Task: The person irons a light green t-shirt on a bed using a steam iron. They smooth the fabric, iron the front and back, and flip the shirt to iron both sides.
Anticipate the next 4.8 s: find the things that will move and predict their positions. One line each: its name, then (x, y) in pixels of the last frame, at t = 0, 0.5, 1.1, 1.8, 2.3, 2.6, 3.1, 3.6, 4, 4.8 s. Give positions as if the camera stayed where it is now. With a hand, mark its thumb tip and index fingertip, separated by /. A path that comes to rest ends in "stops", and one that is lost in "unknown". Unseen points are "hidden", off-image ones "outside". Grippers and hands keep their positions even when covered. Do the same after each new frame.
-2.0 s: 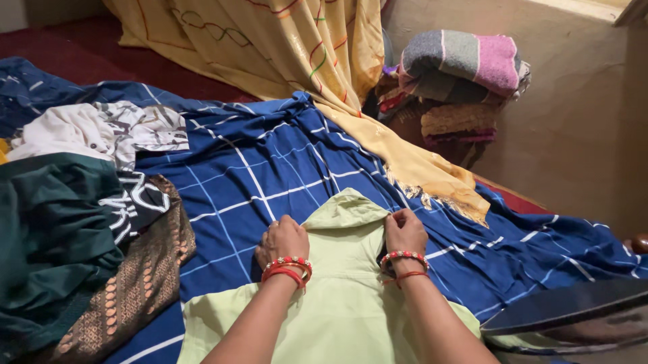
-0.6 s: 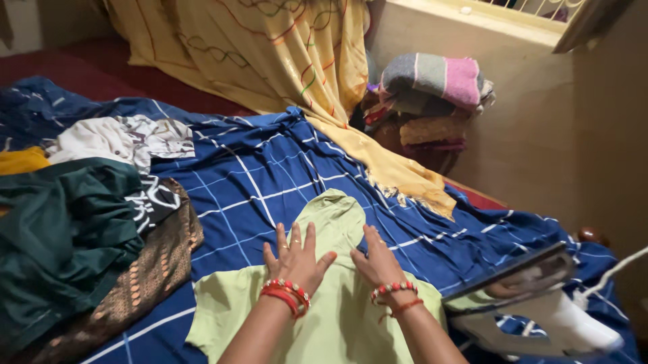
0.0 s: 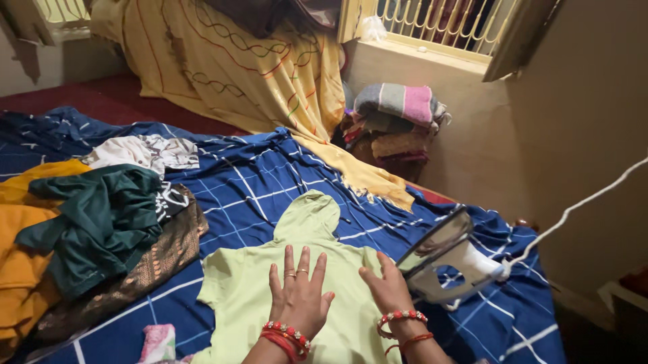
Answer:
white and blue steam iron: (451, 263) (451, 263) (454, 258) (396, 233) (341, 262) (330, 262) (327, 227) (326, 235) (319, 261) (309, 227)
left hand: (331, 296)/(323, 252) (324, 309)/(322, 266) (318, 308)/(317, 268) (291, 308)/(287, 270) (293, 297)/(286, 260) (294, 293)/(284, 257) (297, 288)/(285, 253) (295, 290)/(283, 255) stops
right hand: (363, 270)/(382, 254) (415, 281)/(417, 284) (454, 280)/(468, 281) (395, 235)/(417, 223) (339, 249)/(358, 232) (329, 243)/(348, 229) (326, 203)/(345, 195) (320, 217)/(338, 200) (314, 244)/(329, 218) (305, 207)/(323, 194)

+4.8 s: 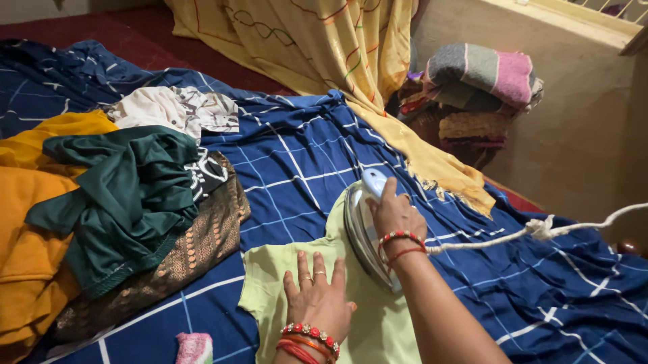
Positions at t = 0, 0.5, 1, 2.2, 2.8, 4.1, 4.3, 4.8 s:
white and blue steam iron: (373, 227) (368, 229) (388, 282) (454, 276) (579, 335) outside outside outside
left hand: (352, 307)/(335, 258) (346, 297)/(328, 250) (341, 301)/(323, 253) (341, 316)/(329, 267) (352, 333)/(338, 281) (350, 332)/(343, 286) stops
right hand: (368, 200)/(392, 185) (361, 204)/(383, 189) (364, 244)/(376, 211) (415, 233)/(441, 219) (470, 258)/(498, 256) (540, 290)/(544, 299) (532, 289)/(535, 297) (454, 300)/(459, 305)

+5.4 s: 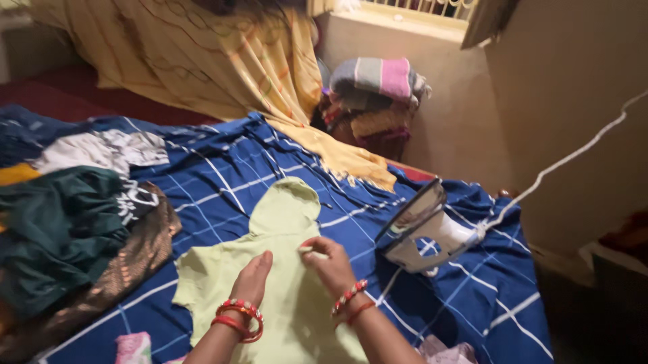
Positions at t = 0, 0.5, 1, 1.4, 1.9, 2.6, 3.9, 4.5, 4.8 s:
light green hooded t-shirt: (281, 301) (246, 297) (244, 274) (274, 224) (226, 194) (239, 231) (291, 233) (260, 231) (260, 231)
left hand: (271, 250)/(270, 256) (240, 266)/(242, 264) (264, 191)/(262, 191) (290, 108)/(280, 104) outside outside (193, 233)/(193, 222) (208, 174)/(186, 149) (209, 236)/(173, 228)
right hand: (305, 255)/(303, 251) (257, 309)/(243, 306) (327, 249)/(325, 235) (331, 206)/(335, 188) (370, 100)/(343, 89) outside/(419, 0) (348, 163)/(341, 171) (290, 156)/(299, 130) (305, 221)/(315, 207)

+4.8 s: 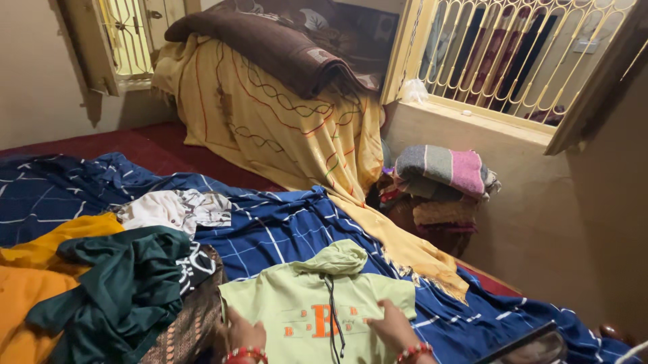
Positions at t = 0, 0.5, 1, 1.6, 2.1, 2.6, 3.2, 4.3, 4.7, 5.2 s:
light green hooded t-shirt: (322, 339) (321, 359) outside outside outside stops
white and blue steam iron: (526, 351) (526, 351) (526, 351) (526, 351) (526, 351) outside outside outside (365, 346) outside
left hand: (262, 322)/(228, 306) outside outside outside outside outside outside outside outside outside
right hand: (370, 324)/(381, 307) outside/(406, 360) outside outside outside outside outside (375, 347)/(403, 346) (362, 311)/(388, 307) (371, 363)/(397, 349)

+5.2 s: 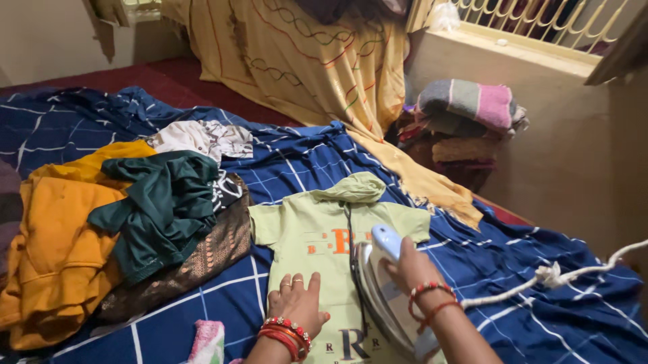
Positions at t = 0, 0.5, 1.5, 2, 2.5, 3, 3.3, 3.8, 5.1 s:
white and blue steam iron: (390, 288) (385, 344) (340, 254) (341, 274) (348, 346) (409, 348) (435, 332) (425, 290) (449, 300)
left hand: (328, 317)/(314, 274) (326, 334)/(314, 285) (313, 297)/(292, 261) (286, 287)/(281, 261) (278, 298)/(279, 262) (313, 317)/(315, 286) (338, 330)/(338, 294) (370, 330)/(354, 286) (353, 329)/(338, 287)
right hand: (383, 261)/(406, 252) (384, 334)/(402, 310) (335, 237)/(356, 228) (334, 265)/(351, 247) (337, 335)/(355, 307) (392, 326)/(415, 307) (420, 308)/(446, 298) (417, 270)/(441, 266) (441, 274)/(464, 269)

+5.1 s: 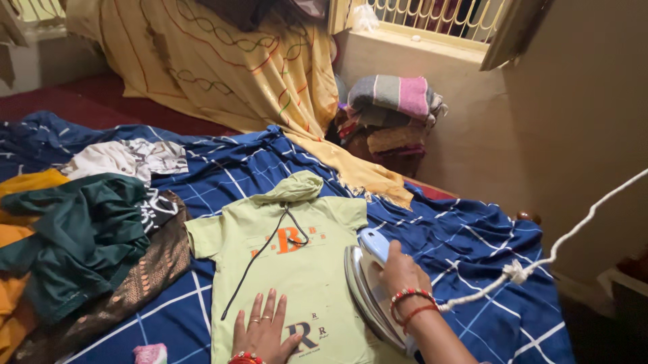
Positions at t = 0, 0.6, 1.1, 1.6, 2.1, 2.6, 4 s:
white and blue steam iron: (378, 288) (383, 287) (381, 258) (398, 217) (420, 245) (449, 256) (496, 276)
left hand: (299, 335)/(281, 296) (294, 338)/(278, 305) (298, 327)/(281, 297) (299, 321)/(284, 293) (292, 323)/(277, 294) (279, 325)/(261, 299) (305, 322)/(298, 289)
right hand: (374, 264)/(395, 255) (380, 266)/(403, 260) (381, 243)/(403, 239) (408, 221)/(431, 220) (430, 251)/(445, 247) (463, 264)/(477, 267) (486, 285)/(503, 306)

